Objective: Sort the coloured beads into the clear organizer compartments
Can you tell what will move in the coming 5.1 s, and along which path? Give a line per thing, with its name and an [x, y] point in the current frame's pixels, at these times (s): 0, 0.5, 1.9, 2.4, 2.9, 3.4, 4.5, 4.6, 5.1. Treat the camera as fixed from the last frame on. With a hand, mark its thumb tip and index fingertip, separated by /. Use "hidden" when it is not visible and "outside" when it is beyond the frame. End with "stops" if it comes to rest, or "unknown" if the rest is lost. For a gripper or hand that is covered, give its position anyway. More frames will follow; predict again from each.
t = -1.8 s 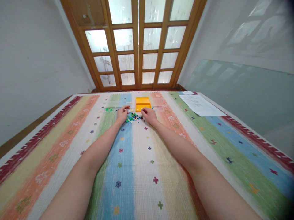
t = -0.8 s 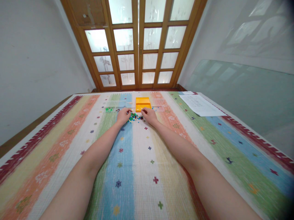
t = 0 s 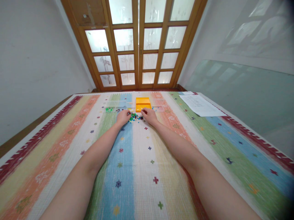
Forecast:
small dark bead: [130, 113] [127, 109] [122, 107] hidden hidden hidden hidden hidden hidden
small dark bead: hidden hidden hidden hidden [128, 114] [118, 106] [119, 105] hidden hidden
left hand: [130, 115]/[131, 115] [127, 111]/[128, 110] [120, 109]/[123, 108] [128, 116]/[130, 117] [128, 117]/[129, 117] [118, 106]/[118, 104] [118, 108]/[120, 106] [120, 108]/[122, 106] [126, 111]/[129, 110]
right hand: [142, 112]/[141, 113] [142, 112]/[141, 114] [142, 112]/[141, 114] [141, 113]/[140, 115] [136, 119]/[135, 118] [137, 118]/[136, 119] [141, 119]/[139, 119] [141, 119]/[140, 119] [148, 110]/[146, 109]

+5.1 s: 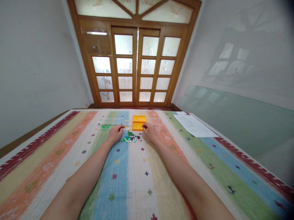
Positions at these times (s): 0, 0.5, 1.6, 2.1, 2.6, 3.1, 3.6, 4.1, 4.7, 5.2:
small blue bead: [143, 126] [155, 123] hidden hidden hidden hidden hidden hidden hidden hidden
small blue bead: hidden hidden hidden hidden hidden hidden [140, 133] [144, 129] [151, 126] hidden
left hand: [123, 129]/[125, 128] [125, 132]/[129, 132] [125, 131]/[128, 131] [130, 139]/[132, 139] [129, 141]/[132, 140] [130, 141]/[133, 140] [130, 142]/[134, 139] [129, 141]/[133, 140] [128, 141]/[131, 140] [130, 142]/[132, 142]
right hand: [144, 129]/[143, 128] [157, 124]/[154, 123] [141, 136]/[140, 136] [140, 138]/[139, 137] [141, 138]/[140, 138] [141, 137]/[140, 137] [142, 135]/[140, 135] [146, 131]/[143, 130] [152, 129]/[151, 126] [144, 133]/[142, 133]

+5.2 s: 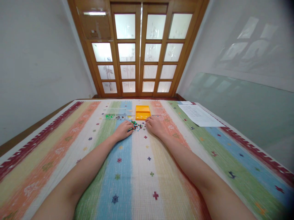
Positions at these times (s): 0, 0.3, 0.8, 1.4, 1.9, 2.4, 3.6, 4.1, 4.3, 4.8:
small green bead: hidden hidden hidden hidden hidden hidden [126, 123] [124, 119] [117, 117] [108, 115]
left hand: [133, 131]/[135, 131] [133, 130]/[135, 130] [132, 127]/[133, 127] [133, 128]/[134, 128] [132, 127]/[133, 127] [125, 124]/[127, 124] [127, 126]/[128, 126] [123, 122]/[125, 121] [116, 119]/[117, 117] [108, 116]/[108, 115]
right hand: [147, 122]/[145, 122] [144, 125]/[143, 126] [143, 126]/[142, 127] [137, 132]/[133, 130] [142, 124]/[139, 123] [147, 121]/[146, 116] [144, 123]/[142, 121] stops

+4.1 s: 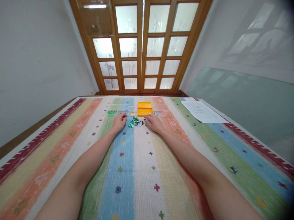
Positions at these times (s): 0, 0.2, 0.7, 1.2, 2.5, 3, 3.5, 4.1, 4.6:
small green bead: [126, 116] [120, 114] [110, 112] hidden hidden hidden hidden hidden hidden
small blue bead: hidden hidden hidden hidden [141, 118] [154, 111] [154, 113] hidden hidden
left hand: [126, 118]/[127, 117] [119, 115]/[120, 114] [110, 112]/[111, 111] [113, 113]/[114, 111] [129, 122]/[132, 122] [131, 124]/[135, 123] stops
right hand: [146, 120]/[144, 119] [146, 120]/[144, 119] [146, 121]/[144, 120] [142, 125]/[141, 125] [143, 121]/[139, 119] [155, 113]/[152, 111] [155, 114]/[153, 112] [147, 119]/[146, 120] [147, 120]/[145, 122]

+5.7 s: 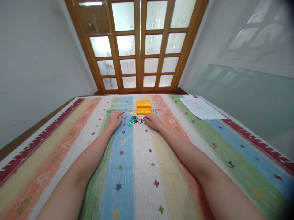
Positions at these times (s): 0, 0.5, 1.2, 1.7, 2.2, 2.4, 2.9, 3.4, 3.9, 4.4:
small green bead: [122, 114] [113, 111] hidden hidden hidden hidden hidden hidden hidden hidden
small blue bead: hidden hidden hidden hidden hidden [138, 116] [152, 108] [154, 109] hidden hidden
left hand: [122, 115]/[124, 114] [112, 113]/[114, 111] [115, 113]/[116, 110] [124, 116]/[127, 114] [126, 118]/[129, 117] [127, 119]/[130, 117] [128, 120]/[131, 119] [128, 120]/[132, 120] [130, 122]/[133, 122] [130, 123]/[133, 122]
right hand: [145, 119]/[144, 120] [145, 119]/[144, 121] [142, 122]/[141, 123] [138, 127]/[133, 127] [139, 125]/[134, 124] [142, 122]/[136, 118] [154, 112]/[151, 108] [154, 113]/[153, 109] [145, 118]/[143, 117] [137, 129]/[132, 127]

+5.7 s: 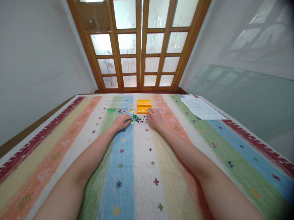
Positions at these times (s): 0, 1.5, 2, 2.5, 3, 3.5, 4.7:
right hand: [148, 115]/[146, 111] [136, 129]/[131, 125] [137, 128]/[133, 123] [138, 127]/[133, 123] [138, 126]/[133, 122] [137, 127]/[133, 121] [145, 116]/[142, 111]

